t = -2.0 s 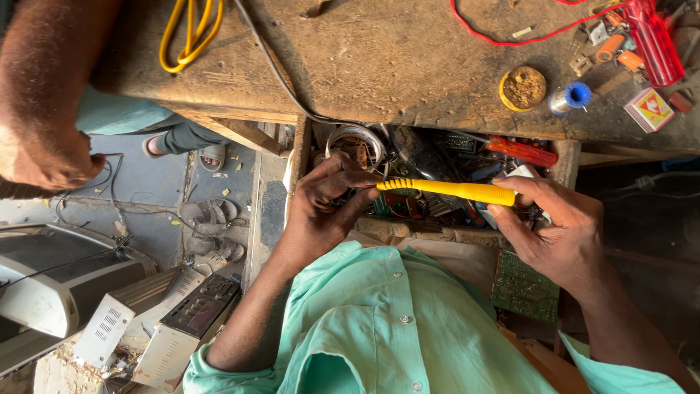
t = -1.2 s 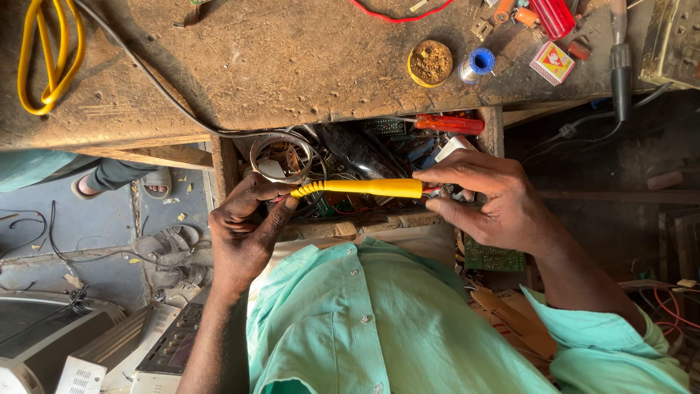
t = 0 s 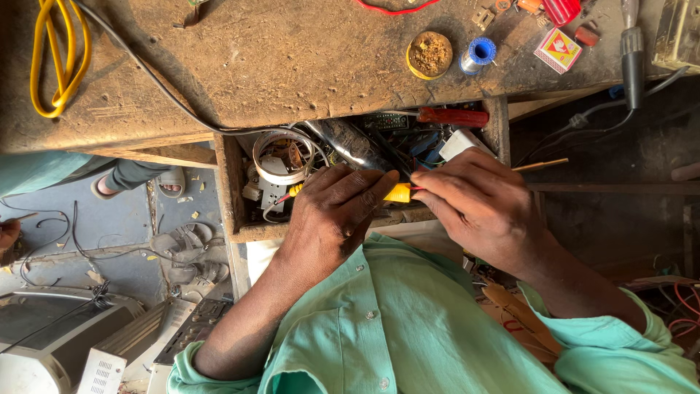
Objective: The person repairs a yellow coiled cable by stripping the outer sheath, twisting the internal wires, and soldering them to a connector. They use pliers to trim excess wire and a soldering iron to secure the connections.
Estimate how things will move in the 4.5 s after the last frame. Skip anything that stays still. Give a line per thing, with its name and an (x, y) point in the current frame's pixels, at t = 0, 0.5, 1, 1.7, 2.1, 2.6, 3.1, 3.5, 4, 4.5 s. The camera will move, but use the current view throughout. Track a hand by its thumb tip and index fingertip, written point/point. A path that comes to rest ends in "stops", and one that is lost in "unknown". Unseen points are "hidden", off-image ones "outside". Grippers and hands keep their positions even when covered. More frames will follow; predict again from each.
yellow soldering iron handle with ribbed end and wired element: (361, 192) (372, 190) (375, 188) (381, 191) (377, 199) (380, 197) (363, 193) stops
left hand: (373, 212)/(394, 172) (376, 212)/(374, 156) (319, 209)/(318, 185) (309, 209)/(307, 197) (299, 208)/(298, 199) (365, 207)/(379, 174) (385, 211)/(393, 179) (385, 216)/(396, 183) (379, 218)/(397, 182) (378, 221)/(400, 181)
right hand: (423, 194)/(420, 176) (415, 204)/(406, 176) (418, 186)/(419, 163) (437, 197)/(439, 169) (435, 207)/(432, 181) (419, 204)/(413, 183) (448, 200)/(439, 178) (446, 199)/(434, 185) (444, 201)/(431, 187) (439, 205)/(427, 190)

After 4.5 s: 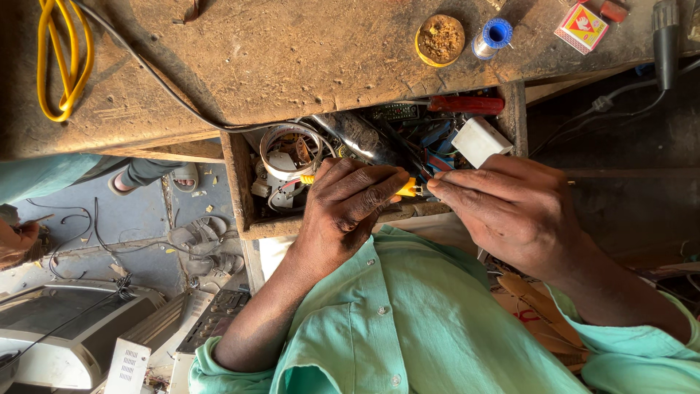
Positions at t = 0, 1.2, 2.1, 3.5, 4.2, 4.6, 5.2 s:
left hand: (384, 213)/(405, 172) (389, 213)/(407, 175) (392, 208)/(408, 170) (395, 194)/(406, 167) (394, 197)/(402, 163) (393, 198)/(401, 161) (379, 203)/(398, 178)
right hand: (448, 196)/(434, 180) (457, 195)/(437, 180) (452, 191)/(433, 169) (449, 186)/(438, 154) (448, 189)/(438, 158) (442, 189)/(435, 159) (453, 186)/(439, 171)

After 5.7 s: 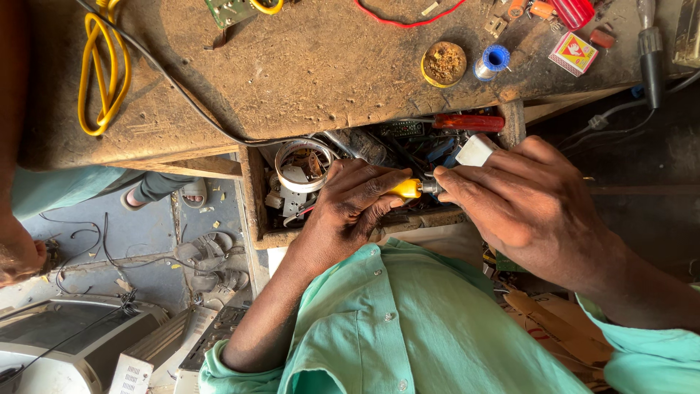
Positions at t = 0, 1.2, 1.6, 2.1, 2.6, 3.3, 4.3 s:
yellow soldering iron handle with ribbed end and wired element: (374, 194) (376, 191) (376, 186) (371, 186) (368, 187) (362, 188) (359, 191)
left hand: (397, 209)/(405, 179) (404, 205)/(405, 175) (400, 201)/(396, 165) (395, 199)/(395, 163) (390, 200)/(397, 164) (374, 207)/(401, 160) (372, 211)/(402, 169)
right hand: (451, 196)/(444, 170) (457, 199)/(448, 170) (455, 197)/(442, 162) (448, 189)/(432, 154) (446, 180)/(433, 145) (450, 176)/(435, 142) (448, 185)/(424, 161)

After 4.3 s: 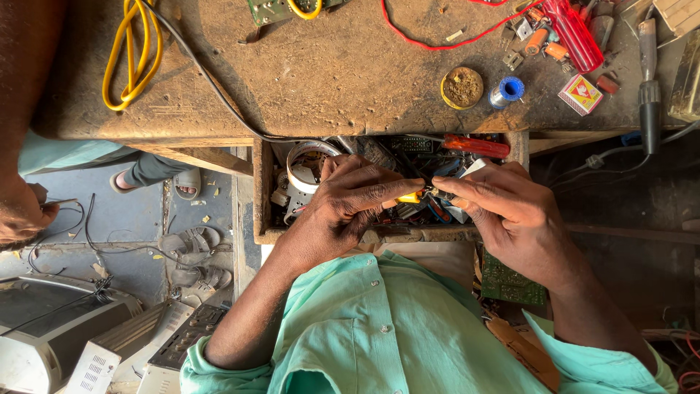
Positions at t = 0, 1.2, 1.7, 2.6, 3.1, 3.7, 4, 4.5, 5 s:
yellow soldering iron handle with ribbed end and wired element: (375, 197) (365, 192) (366, 192) (348, 187) (346, 184) (346, 186) (345, 185) (334, 178) (327, 180)
black-handled soldering iron: (650, 93) (650, 93) (650, 93) (650, 93) (650, 93) (650, 93) (650, 93) (650, 93) (672, 118)
left hand: (385, 218)/(421, 181) (419, 218)/(425, 185) (406, 219)/(423, 184) (405, 203)/(416, 181) (408, 185)/(414, 164) (403, 178)/(404, 165) (401, 177)/(400, 165) (384, 148)/(378, 142) (373, 142)/(367, 137)
right hand: (460, 202)/(441, 176) (440, 206)/(441, 183) (450, 206)/(446, 184) (455, 188)/(437, 165) (430, 169)/(433, 153) (421, 164)/(431, 154) (422, 163)/(433, 156) (421, 132)/(408, 115) (521, 117)/(572, 79)

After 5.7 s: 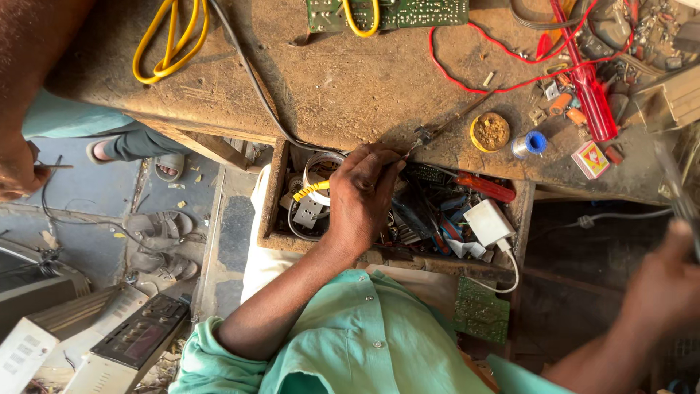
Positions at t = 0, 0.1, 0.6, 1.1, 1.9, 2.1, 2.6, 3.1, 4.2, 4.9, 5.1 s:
black-handled soldering iron: (685, 213) (689, 220) (497, 221) (490, 219) (550, 226) (667, 234) (671, 164) (659, 163) stops
wire cutter pliers with blue and red handles: (446, 219) (446, 219) (446, 219) (446, 219) (446, 219) (446, 219) (446, 219) (446, 219) (504, 241) (472, 229) (448, 217)
left hand: (401, 164)/(395, 158) (402, 165)/(398, 159) (404, 168)/(401, 161) (404, 168)/(401, 160) (397, 169)/(395, 164) (380, 164)/(387, 160) (393, 171)/(389, 165) (397, 174)/(398, 164) (394, 173)/(388, 170) (395, 173)/(391, 170) (399, 175)/(394, 169)
right hand: (672, 237)/(665, 255) (682, 261)/(672, 259) (515, 240)/(521, 231) (508, 239)/(514, 224) (568, 249)/(569, 239) (669, 265)/(679, 257) (668, 186)/(694, 176) (453, 235)/(461, 219) (513, 252)/(513, 225) (447, 238)/(450, 218) (438, 220)/(435, 212)

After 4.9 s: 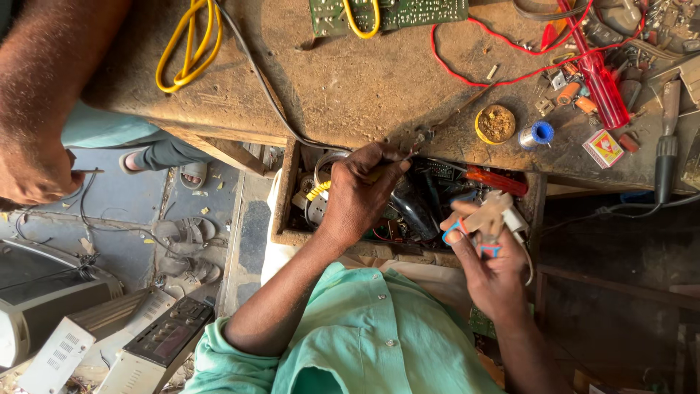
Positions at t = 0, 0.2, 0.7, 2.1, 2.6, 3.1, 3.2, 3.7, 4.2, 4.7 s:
wire cutter pliers with blue and red handles: (481, 222) (457, 210) (435, 200) (452, 195) (473, 224) (472, 215) (463, 212) (442, 206) (441, 206) (473, 217)
left hand: (403, 168)/(398, 165) (406, 169)/(401, 163) (411, 171)/(408, 164) (418, 178)/(416, 170) (414, 173)/(411, 165) (413, 174)/(412, 167) (414, 175)/(411, 166) (416, 180)/(420, 170) (417, 180)/(419, 170) (412, 176)/(410, 167)
right hand: (457, 232)/(459, 211) (447, 213)/(443, 206) (427, 202)/(432, 206) (442, 201)/(430, 208) (457, 235)/(455, 226) (449, 217)/(466, 216) (447, 216)/(463, 212) (434, 208)/(443, 208) (432, 208)/(441, 210) (469, 215)/(457, 201)

